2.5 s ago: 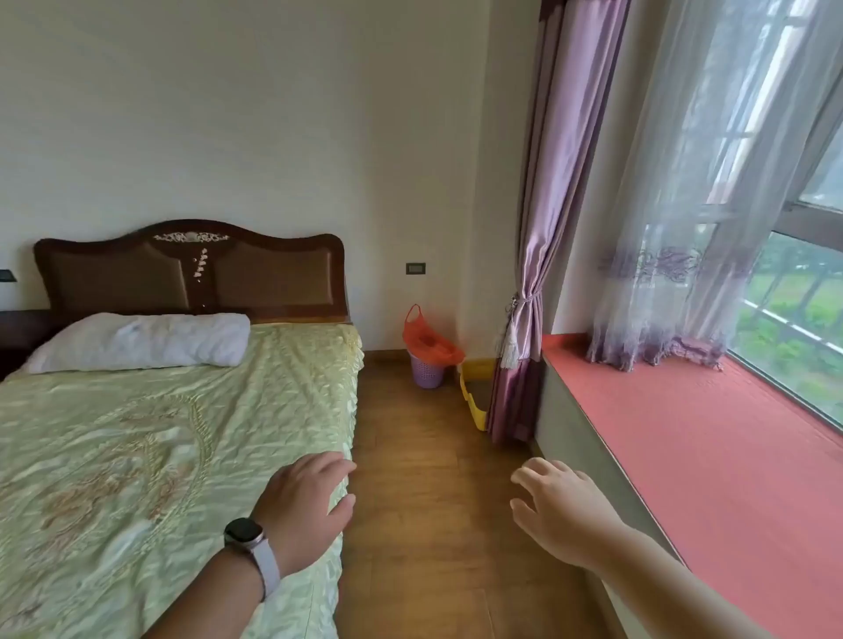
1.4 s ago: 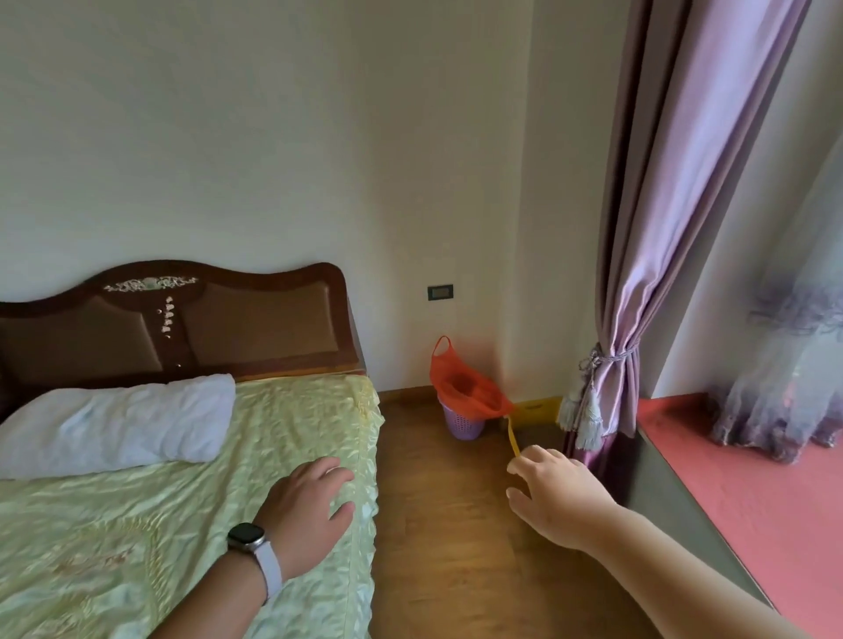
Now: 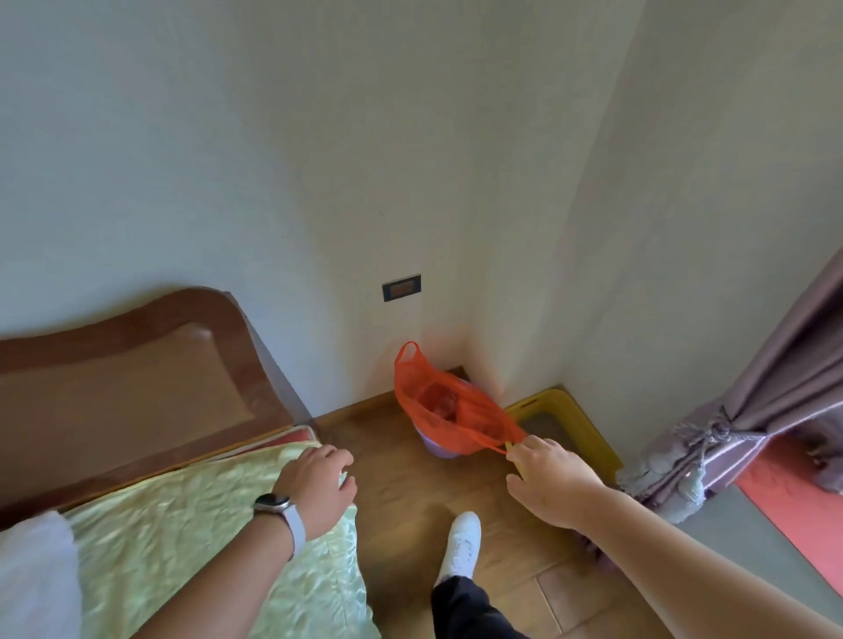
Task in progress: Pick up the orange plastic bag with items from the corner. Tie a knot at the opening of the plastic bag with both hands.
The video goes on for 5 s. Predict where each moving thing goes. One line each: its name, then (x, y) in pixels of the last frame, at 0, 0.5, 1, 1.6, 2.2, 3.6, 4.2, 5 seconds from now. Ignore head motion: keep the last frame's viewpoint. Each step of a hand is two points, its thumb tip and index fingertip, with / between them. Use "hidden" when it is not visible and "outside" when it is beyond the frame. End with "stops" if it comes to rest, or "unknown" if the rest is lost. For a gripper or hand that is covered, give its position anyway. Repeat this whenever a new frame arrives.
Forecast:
orange plastic bag: (449, 408) (449, 408) (449, 408) (449, 408) (456, 403) (445, 342) (456, 281) (465, 252)
left hand: (350, 472)/(352, 459) (379, 367)/(378, 369) (407, 345)/(405, 346) (408, 364)/(405, 366) (417, 353)/(414, 357) (424, 309)/(419, 320) (436, 212)/(438, 220) (473, 145)/(480, 195)
right hand: (506, 470)/(503, 451) (494, 384)/(493, 380) (504, 390)/(499, 400) (509, 432)/(524, 431) (511, 441)/(509, 445) (469, 312)/(463, 309) (505, 225)/(499, 230) (474, 144)/(469, 145)

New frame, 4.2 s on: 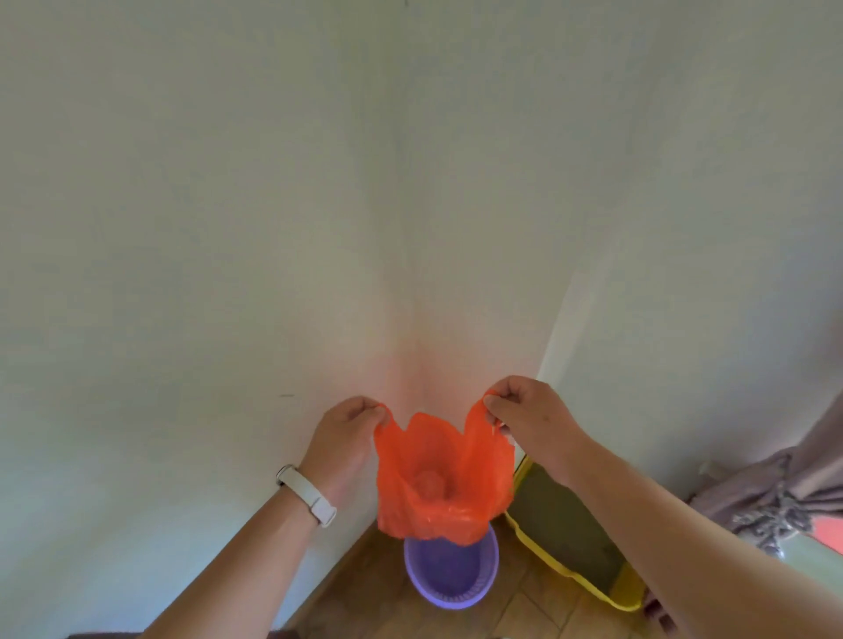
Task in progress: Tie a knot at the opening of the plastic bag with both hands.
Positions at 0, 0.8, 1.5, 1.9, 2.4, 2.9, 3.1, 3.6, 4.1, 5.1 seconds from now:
orange plastic bag: (441, 481) (456, 474) (445, 471) (439, 456) (433, 438) (436, 421) (442, 422) (439, 415) (446, 422) (450, 427)
left hand: (385, 416)/(393, 427) (415, 330)/(458, 403) (448, 351)/(466, 367) (438, 319)/(453, 334) (436, 324)/(448, 341) (448, 308)/(469, 323) (432, 288)/(437, 319) (402, 227)/(411, 257) (410, 233)/(415, 263) (407, 236)/(414, 262)
right hand: (489, 402)/(485, 411) (422, 336)/(417, 344) (463, 415)/(461, 404) (431, 399)/(438, 416) (427, 301)/(429, 329) (423, 274)/(421, 275) (414, 307)/(415, 311) (408, 265)/(401, 288) (416, 277)/(407, 241) (419, 268)/(422, 285)

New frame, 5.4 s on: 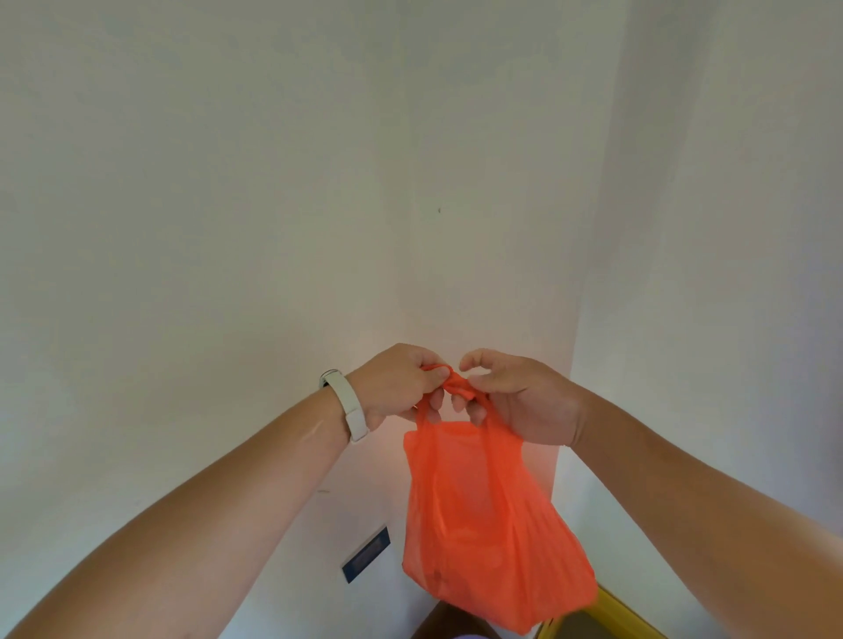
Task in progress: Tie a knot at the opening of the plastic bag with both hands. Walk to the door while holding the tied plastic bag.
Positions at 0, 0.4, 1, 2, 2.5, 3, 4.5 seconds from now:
orange plastic bag: (487, 524) (475, 525) (436, 501) (454, 500) (446, 528) (430, 535) outside
left hand: (445, 371)/(456, 388) (457, 371)/(466, 386) (438, 396)/(448, 407) (407, 362)/(395, 378) (332, 432)/(320, 442) (411, 388)/(417, 393) (709, 499)/(698, 527)
right hand: (467, 387)/(458, 375) (470, 413)/(463, 385) (462, 376)/(466, 382) (498, 356)/(523, 379) (578, 427)/(601, 438) (469, 403)/(467, 405) (718, 526)/(709, 531)

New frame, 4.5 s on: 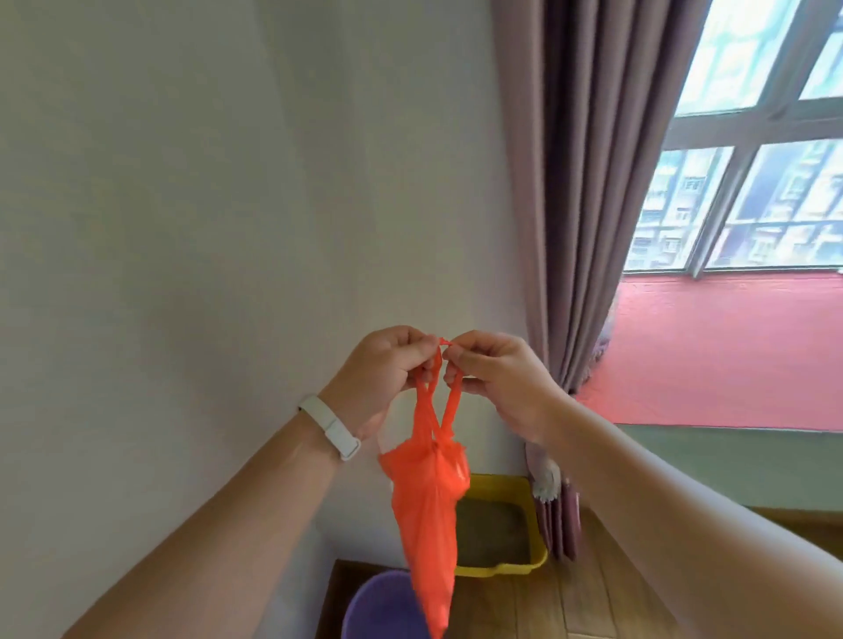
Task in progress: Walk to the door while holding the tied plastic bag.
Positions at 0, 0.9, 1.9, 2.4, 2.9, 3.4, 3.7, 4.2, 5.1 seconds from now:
orange plastic bag: (427, 507) outside outside outside hidden hidden hidden hidden hidden
left hand: (436, 340)/(434, 359) outside outside unknown
right hand: (448, 355)/(443, 360) outside outside outside unknown

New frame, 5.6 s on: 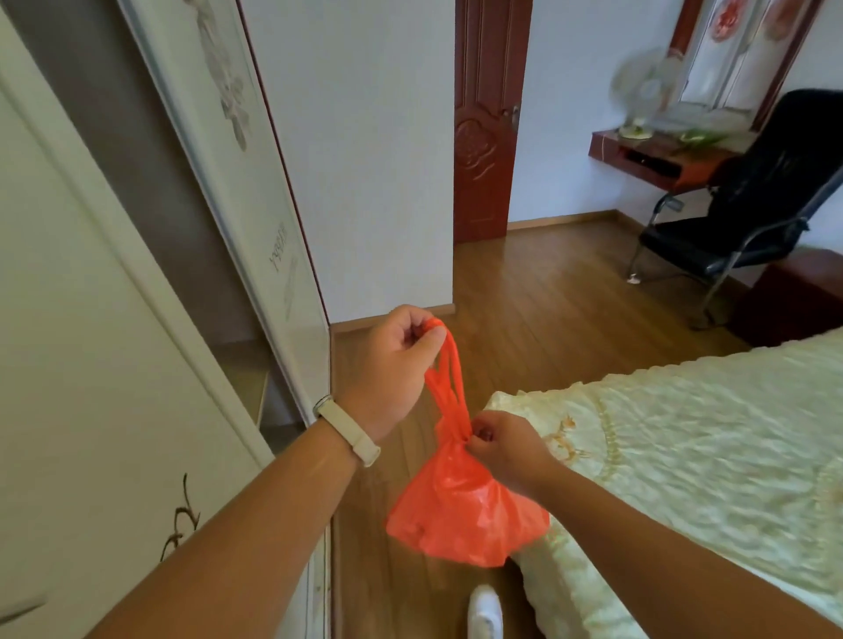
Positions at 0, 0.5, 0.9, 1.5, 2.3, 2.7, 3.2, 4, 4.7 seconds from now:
orange plastic bag: (464, 503) (474, 312) (475, 256) (472, 204) (516, 174) (523, 165) (512, 149) (492, 157) (474, 196)
left hand: (438, 328)/(441, 337) (452, 202)/(457, 201) (457, 174)/(460, 177) (480, 136)/(481, 140) (521, 128)/(521, 131) (527, 125)/(526, 126) (519, 117)/(519, 116) (488, 135)/(488, 134) (471, 177)/(471, 180)
right hand: (470, 442)/(471, 449) (469, 301)/(474, 298) (478, 253)/(479, 253) (490, 205)/(487, 204) (521, 181)/(520, 182) (529, 172)/(528, 173) (519, 155)/(522, 161) (490, 167)/(489, 169) (474, 208)/(473, 212)

